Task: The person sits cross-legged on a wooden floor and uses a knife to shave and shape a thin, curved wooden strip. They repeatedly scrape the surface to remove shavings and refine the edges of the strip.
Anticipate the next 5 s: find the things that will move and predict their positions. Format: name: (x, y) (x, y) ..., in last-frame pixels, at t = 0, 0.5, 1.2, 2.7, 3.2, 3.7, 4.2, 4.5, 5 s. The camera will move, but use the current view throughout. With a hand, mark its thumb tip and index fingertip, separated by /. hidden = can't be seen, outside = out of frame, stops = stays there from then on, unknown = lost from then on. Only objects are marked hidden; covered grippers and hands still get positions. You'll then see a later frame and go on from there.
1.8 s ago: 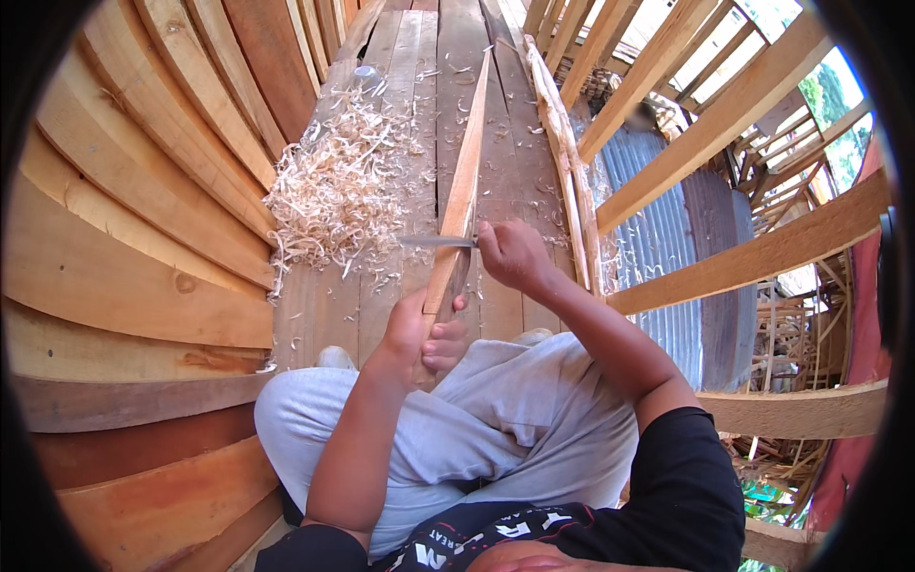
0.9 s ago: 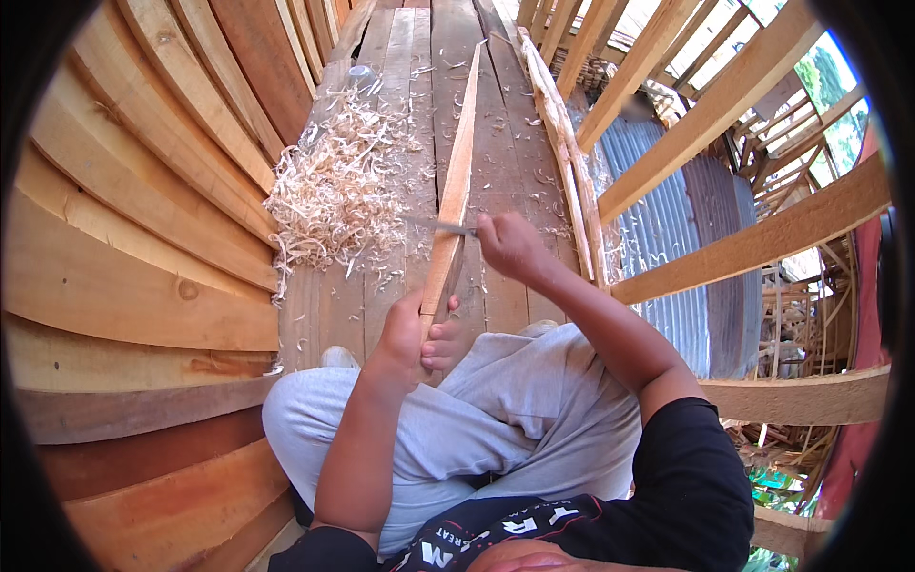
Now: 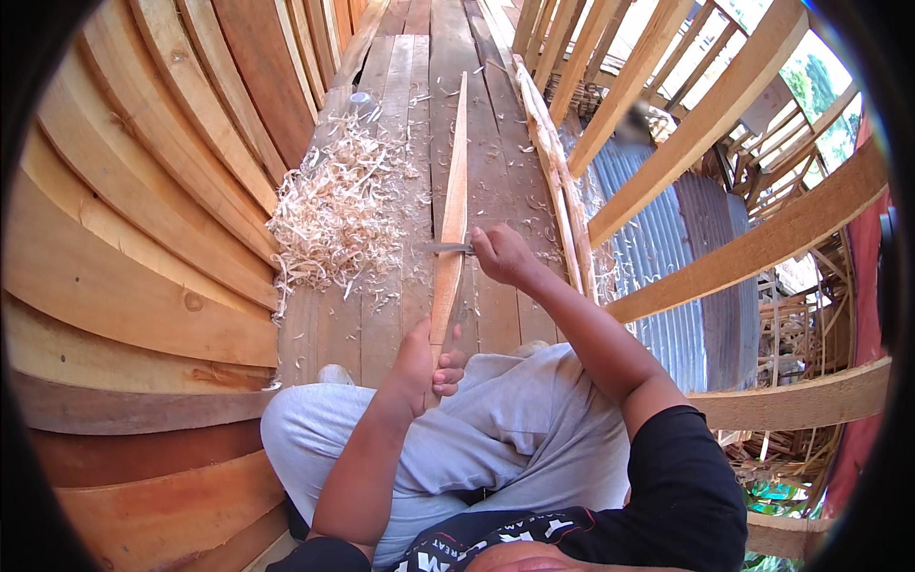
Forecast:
long tapered wooden strip: (453, 229) (432, 222) (444, 217) (447, 226) (443, 236) (456, 233) (442, 230) (444, 234) (446, 239)
steel carving knife: (455, 247) (425, 294) hidden (451, 227) (432, 300) (475, 262) (511, 229) (463, 227) (451, 215)
left hand: (430, 314)/(454, 333) (423, 291)/(439, 310) (427, 289)/(442, 303) (429, 313)/(450, 334) (431, 312)/(449, 331) (450, 315)/(464, 332) (428, 296)/(440, 312) (432, 294)/(445, 313) (430, 295)/(449, 320)
right hand: (484, 220)/(488, 239) (456, 261)/(471, 282) (498, 224)/(503, 252) (484, 232)/(488, 247) (466, 273)/(484, 296) (529, 208)/(531, 225) (517, 244)/(527, 251) (482, 248)/(485, 266) (471, 220)/(489, 255)

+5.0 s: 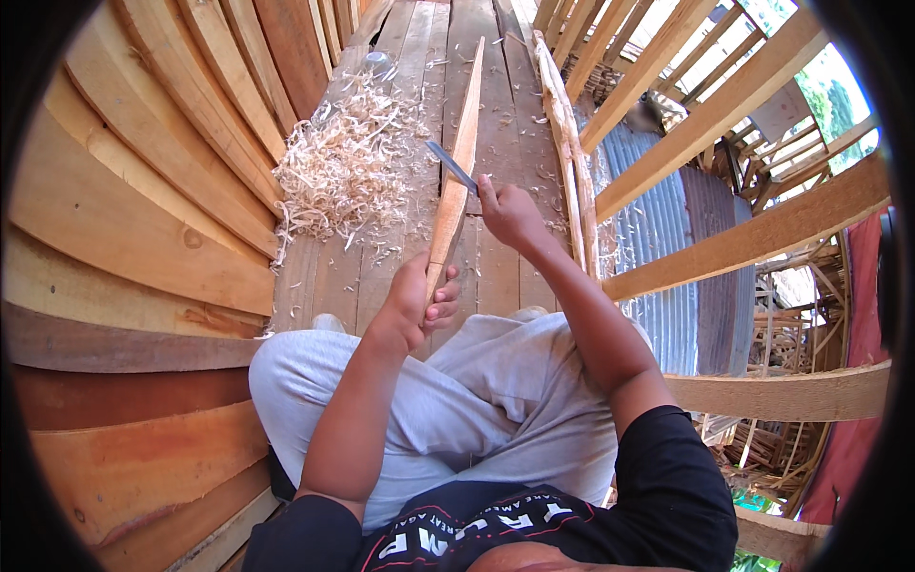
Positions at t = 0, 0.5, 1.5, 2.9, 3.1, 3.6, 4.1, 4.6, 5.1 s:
long tapered wooden strip: (455, 193) (457, 193) (446, 189) (445, 180) (446, 180) (443, 180) (441, 177) (446, 179) (465, 191)
steel carving knife: (460, 173) (463, 165) (453, 173) (435, 194) (432, 186) (485, 141) (466, 159) (434, 230) (478, 171)
left hand: (434, 248)/(451, 274) (439, 260)/(454, 280) (429, 262)/(441, 281) (423, 262)/(436, 283) (424, 261)/(438, 281) (419, 254)/(434, 276) (419, 254)/(432, 271) (432, 245)/(442, 267) (444, 267)/(471, 294)
right hand: (480, 179)/(495, 217) (485, 180)/(489, 211) (483, 178)/(485, 208) (458, 192)/(481, 229) (448, 198)/(485, 239) (494, 159)/(513, 204) (485, 181)/(494, 202) (463, 219)/(471, 248) (510, 180)/(514, 202)

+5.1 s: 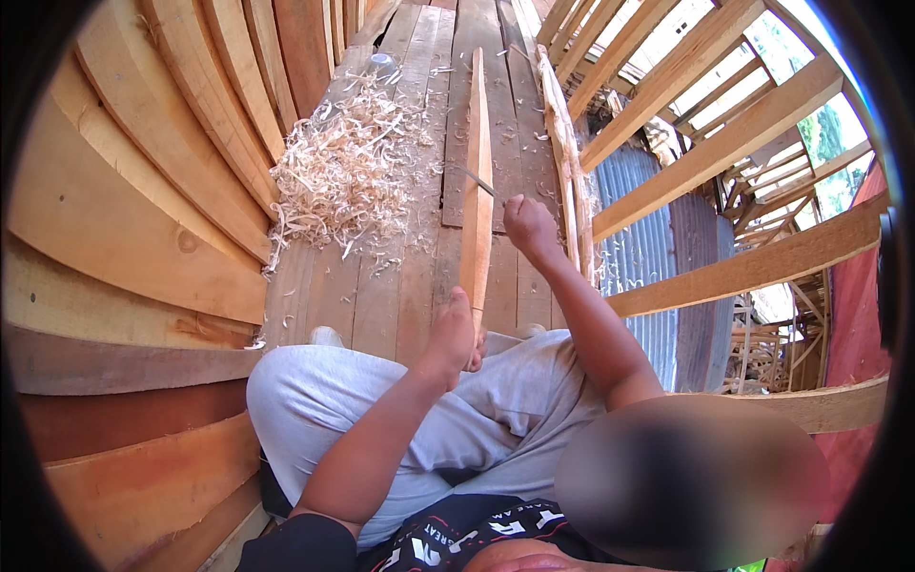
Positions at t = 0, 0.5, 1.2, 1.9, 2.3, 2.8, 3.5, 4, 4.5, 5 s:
long tapered wooden strip: (478, 207) (469, 204) (459, 199) (471, 195) (460, 196) (461, 209) (465, 208) (472, 211) (459, 214) (459, 213)
steel carving knife: (483, 186) (466, 232) (438, 256) (464, 207) (433, 250) (465, 199) (467, 201) (483, 184) (461, 196) (480, 179)
left hand: (452, 283)/(478, 312) (444, 270)/(468, 300) (429, 267)/(443, 296) (435, 271)/(449, 301) (423, 273)/(443, 302) (433, 279)/(446, 313) (438, 279)/(449, 326) (447, 291)/(455, 335) (439, 296)/(443, 327) (438, 293)/(444, 323)
right hand: (516, 198)/(516, 219) (490, 222)/(504, 253) (477, 231)/(490, 253) (497, 198)/(502, 224) (475, 229)/(484, 251) (493, 200)/(500, 225) (497, 202)/(503, 220) (512, 188)/(518, 212) (493, 195)/(500, 217) (509, 187)/(507, 206)

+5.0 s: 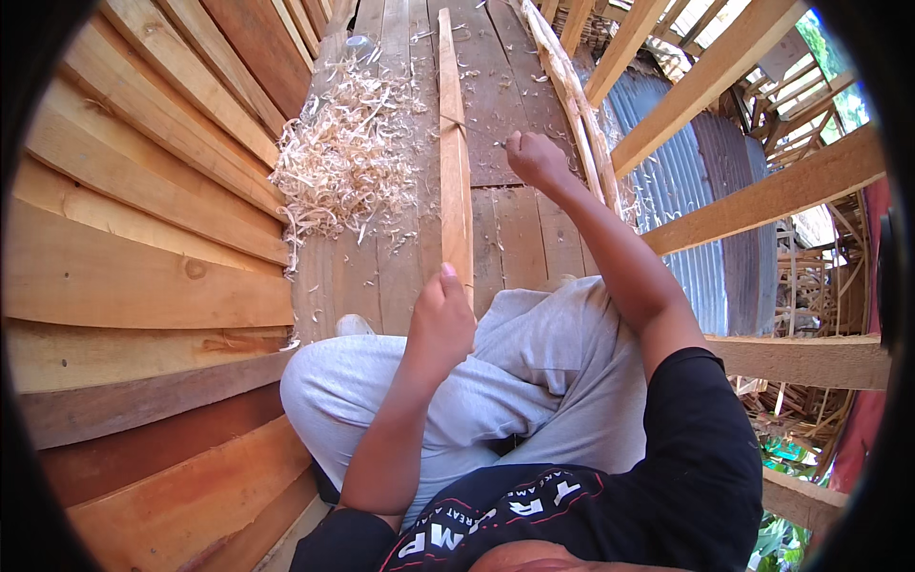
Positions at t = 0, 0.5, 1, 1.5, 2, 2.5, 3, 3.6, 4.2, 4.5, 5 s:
long tapered wooden strip: (455, 174) (448, 165) (460, 170) (477, 169) (474, 163) (472, 158) (467, 168) (489, 124) (513, 52) (448, 20) outside
steel carving knife: (479, 134) (452, 153) (462, 154) (466, 147) (467, 140) (474, 130) (468, 138) (497, 100) (474, 116) (452, 187) (482, 169)
left hand: (447, 262)/(463, 291) (431, 234)/(463, 249) (437, 238)/(474, 263) (448, 240)/(481, 261) (460, 248)/(478, 265) (462, 250)/(476, 263) (454, 257)/(470, 276) (463, 242)/(480, 271) (348, 156)/(340, 125) outside unknown
right hand: (510, 136)/(515, 156) (477, 174)/(484, 187) (490, 161)/(496, 193) (490, 152)/(512, 181) (495, 140)/(505, 171) (510, 134)/(512, 164) (490, 142)/(511, 185) (476, 145)/(497, 161) (494, 156)/(502, 141) (484, 194)/(488, 169) (493, 200)/(505, 159)

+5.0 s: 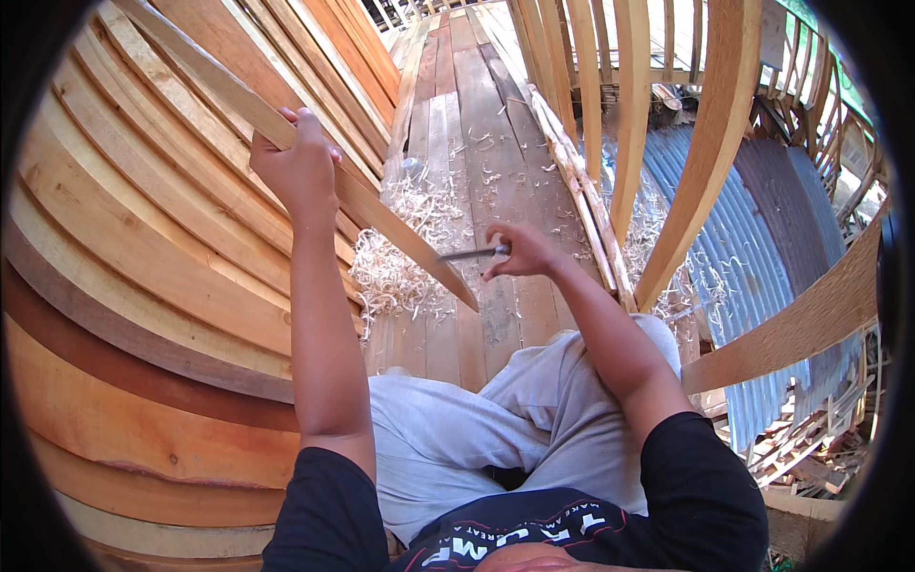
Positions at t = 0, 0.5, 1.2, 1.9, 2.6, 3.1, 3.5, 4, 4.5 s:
long tapered wooden strip: (322, 169) (337, 194) (310, 207) (298, 262) (294, 262) (285, 268) stops
steel carving knife: (478, 253) (452, 239) (444, 271) (434, 304) (453, 298) (428, 296) (408, 293) (407, 288) (399, 288)
left hand: (314, 108)/(299, 118) (325, 135)/(316, 139) (340, 193)/(330, 200) (316, 239)/(318, 244) (314, 243)/(318, 254) (305, 245)/(309, 252) (299, 251)/(305, 257) (307, 250)/(313, 260) (307, 248)/(315, 254)
right hand: (487, 274)/(497, 243) (464, 255)/(470, 256) (441, 294)/(447, 292) (432, 306)/(432, 319) (463, 296)/(465, 315) (445, 290)/(447, 313) (430, 290)/(434, 314) stops

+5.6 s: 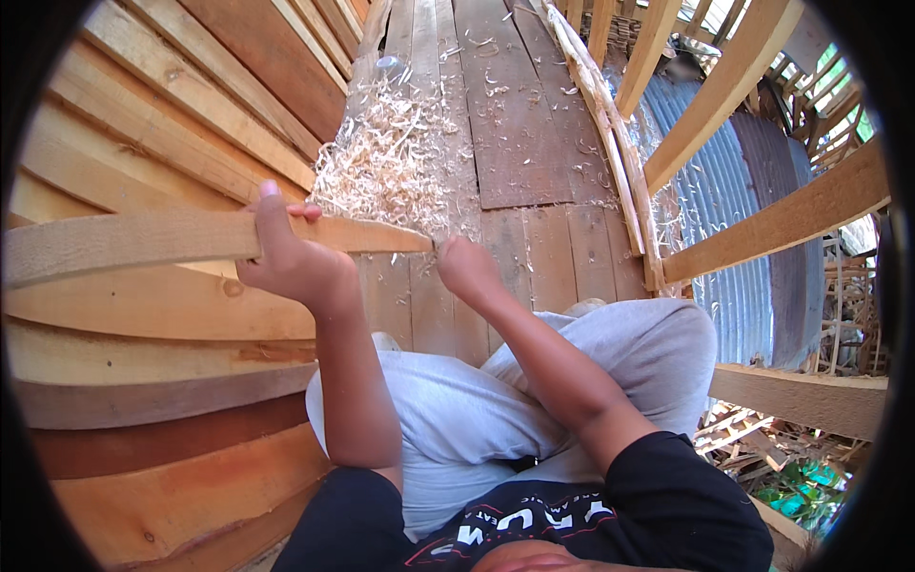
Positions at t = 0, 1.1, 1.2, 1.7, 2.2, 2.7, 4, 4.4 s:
long tapered wooden strip: (229, 236) (202, 223) (200, 219) (189, 239) (198, 224) (204, 223) (192, 269) (224, 264)
steel carving knife: (433, 243) (425, 219) (426, 217) (385, 234) (427, 233) (450, 236) (428, 255) (460, 121)
left hand: (267, 194)/(274, 202) (215, 205)/(217, 188) (213, 205)/(212, 181) (201, 204)/(230, 219) (208, 177)/(239, 189) (216, 175)/(250, 190) (202, 227)/(233, 244) (261, 205)/(270, 225)
right hand: (447, 237)/(450, 258) (435, 243)/(435, 264) (437, 242)/(438, 262) (422, 248)/(424, 280) (450, 244)/(450, 260) (464, 236)/(462, 252) (440, 254)/(446, 268) (481, 156)/(483, 189)

